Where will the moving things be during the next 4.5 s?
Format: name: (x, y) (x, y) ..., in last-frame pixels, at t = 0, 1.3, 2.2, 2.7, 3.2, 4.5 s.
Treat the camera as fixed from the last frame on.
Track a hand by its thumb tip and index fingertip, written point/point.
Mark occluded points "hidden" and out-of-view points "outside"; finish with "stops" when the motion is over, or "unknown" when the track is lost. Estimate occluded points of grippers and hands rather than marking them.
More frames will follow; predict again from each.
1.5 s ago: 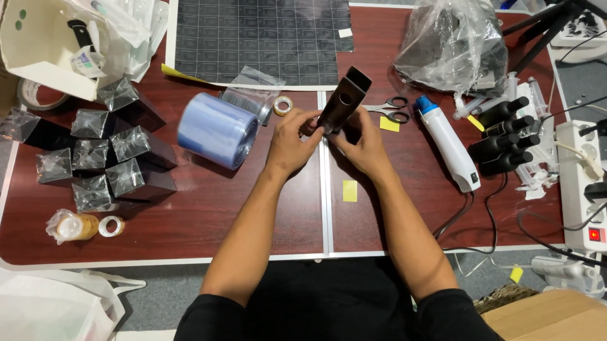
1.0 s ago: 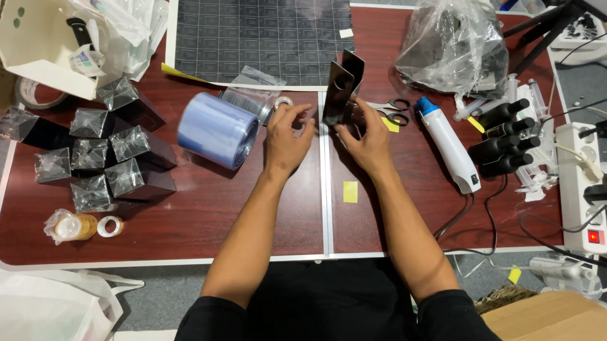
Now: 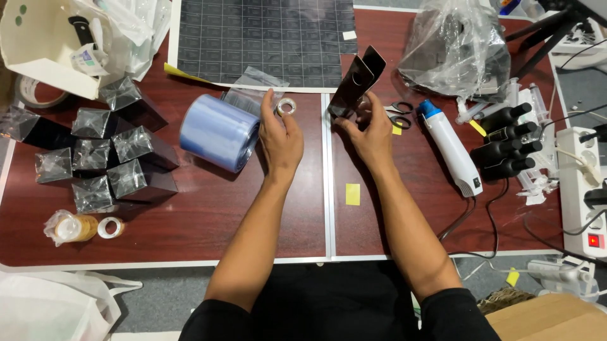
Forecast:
strip of black labels: hidden (293, 131) (325, 126) (335, 135) (330, 120) (306, 106)
black-handled scissors: (395, 114) (395, 114) (395, 114) (395, 114) (395, 114) (418, 88)
left hand: (283, 117)/(269, 92) (269, 114)/(280, 100) (325, 126)/(294, 87) (335, 139)/(321, 101) (333, 133)/(307, 94) (321, 121)/(314, 102)
right hand: (337, 121)/(365, 91) (297, 145)/(309, 147) (336, 145)/(340, 127) (358, 125)/(362, 120) (357, 123)/(361, 120) (413, 113)/(423, 108)

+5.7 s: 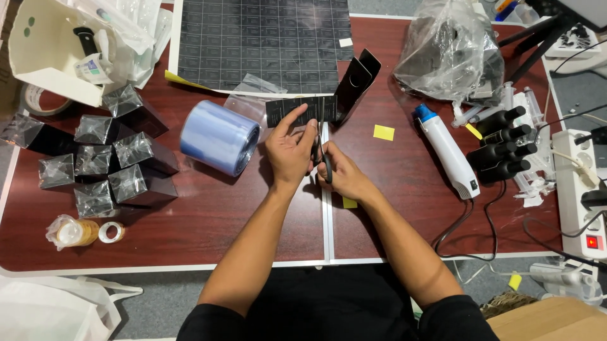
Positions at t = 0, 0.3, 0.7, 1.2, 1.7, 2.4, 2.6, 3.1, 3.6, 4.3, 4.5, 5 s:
strip of black labels: (296, 112) (295, 111) (297, 112) (298, 112) (298, 111) (295, 111) (295, 111) (294, 111) (285, 110) (320, 123) (339, 139) (401, 110)
black-handled scissors: (322, 147) (320, 147) (321, 144) (322, 143) (321, 143) (319, 142) (318, 142) (317, 142) (316, 143) (362, 140) (356, 135) (356, 135)
left hand: (313, 124)/(306, 106) (313, 123)/(304, 105) (314, 124)/(307, 106) (315, 124)/(307, 106) (313, 125)/(306, 106) (313, 124)/(304, 103) (314, 122)/(304, 103) (314, 123)/(304, 103) (303, 124)/(292, 102) (314, 134)/(315, 109) (336, 148)/(328, 122) (294, 143)/(294, 117)
right hand: (317, 164)/(315, 163) (311, 164)/(314, 160) (313, 161)/(316, 159) (317, 159)/(317, 158) (309, 159)/(316, 159) (306, 159)/(316, 162) (307, 158)/(317, 163) (307, 158)/(317, 164) (306, 157)/(317, 162) (374, 154)/(370, 147) (356, 142)/(359, 124) (390, 131)/(403, 121)

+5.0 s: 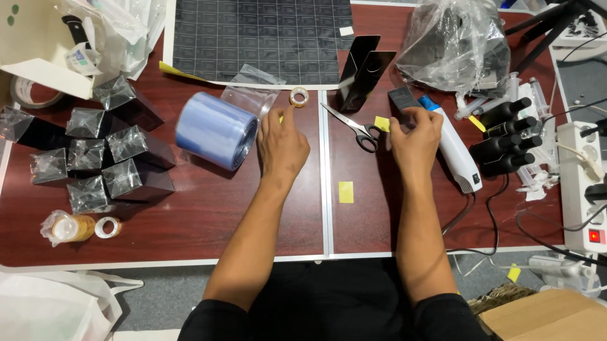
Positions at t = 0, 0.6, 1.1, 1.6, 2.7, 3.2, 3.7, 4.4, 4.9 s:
strip of black labels: (403, 102) (380, 99) stops
small black label sticker: (281, 119) (306, 126) (331, 132) (336, 131) (343, 130) (340, 133) (338, 126) (334, 133) (334, 134)
black-handled scissors: (358, 131) (366, 136) (398, 132) stops
yellow paper scrap: (382, 123) (382, 121) (411, 116) stops
left hand: (293, 136)/(293, 110) (294, 123)/(296, 105) (317, 122)/(316, 102) (326, 131)/(322, 111) (341, 133)/(343, 127) (340, 135)/(340, 130) (333, 130)/(333, 127) stops
right hand: (391, 123)/(405, 113) (368, 148)/(380, 131) (337, 139)/(340, 123) (341, 130)/(342, 120) (345, 127)/(345, 126) (341, 129)/(343, 128) (328, 140)/(336, 123) (328, 140)/(334, 127) (329, 140)/(333, 128)

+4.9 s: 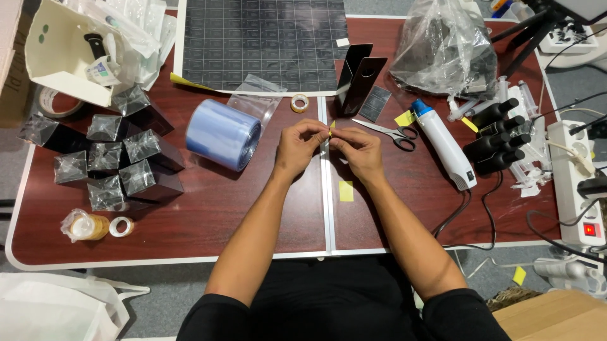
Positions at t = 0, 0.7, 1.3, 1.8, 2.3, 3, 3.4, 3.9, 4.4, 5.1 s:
right hand: (328, 139)/(332, 129) (330, 140)/(332, 130) (330, 137)/(333, 126) (330, 138)/(332, 128) (333, 136)/(333, 127) (338, 132)/(336, 128) (340, 133)/(341, 130) (341, 130)/(341, 128) (333, 138)/(335, 126) (334, 136)/(334, 127)

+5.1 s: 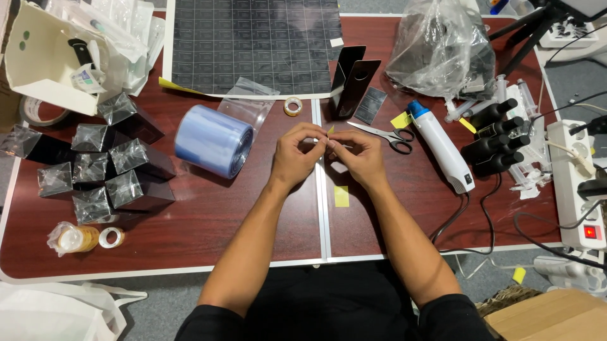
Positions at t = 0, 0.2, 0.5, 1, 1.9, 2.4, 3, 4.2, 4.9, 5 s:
tall black carton with round cutout: (353, 83) (353, 83) (353, 83) (353, 83) (335, 96) (334, 102) (330, 120) stops
small black label sticker: (329, 134) (323, 139) (303, 124) (321, 135) (345, 146) (355, 143) (334, 140) (328, 135) stops
yellow sticker backing paper: hidden (330, 141) (345, 155) stops
left hand: (327, 141)/(327, 140) (324, 145)/(324, 144) (295, 133)/(297, 135) (318, 137)/(320, 136) (323, 143)/(295, 101) (331, 142)/(302, 98) (335, 155)/(321, 118) stops
right hand: (328, 142)/(328, 134) (333, 139)/(332, 137) (356, 146)/(355, 141) (324, 141)/(324, 134) (357, 138)/(358, 137) (365, 136)/(365, 135) (343, 138)/(348, 135) (337, 133)/(342, 131) stops

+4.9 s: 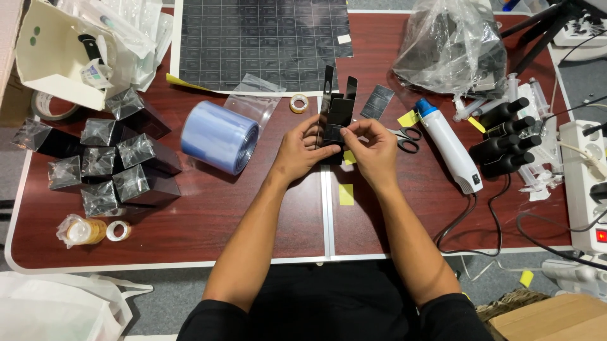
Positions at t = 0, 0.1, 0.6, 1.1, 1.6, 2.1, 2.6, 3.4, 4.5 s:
tall black carton with round cutout: (336, 118) (336, 118) (337, 118) (335, 121) (333, 121) (336, 118) (337, 115) (346, 110) (319, 102)
left hand: (342, 151)/(328, 113) (342, 151)/(328, 114) (339, 148)/(327, 116) (338, 152)/(326, 119) (335, 142)/(324, 119) (336, 141)/(325, 113) (342, 146)/(327, 107) (339, 151)/(325, 108) (324, 138)/(302, 106)
right hand: (343, 129)/(349, 128) (343, 129)/(350, 128) (345, 128)/(353, 129) (343, 129)/(352, 130) (337, 136)/(348, 133) (337, 142)/(351, 133) (327, 147)/(345, 112) (349, 131)/(384, 96) (482, 135)/(523, 121)

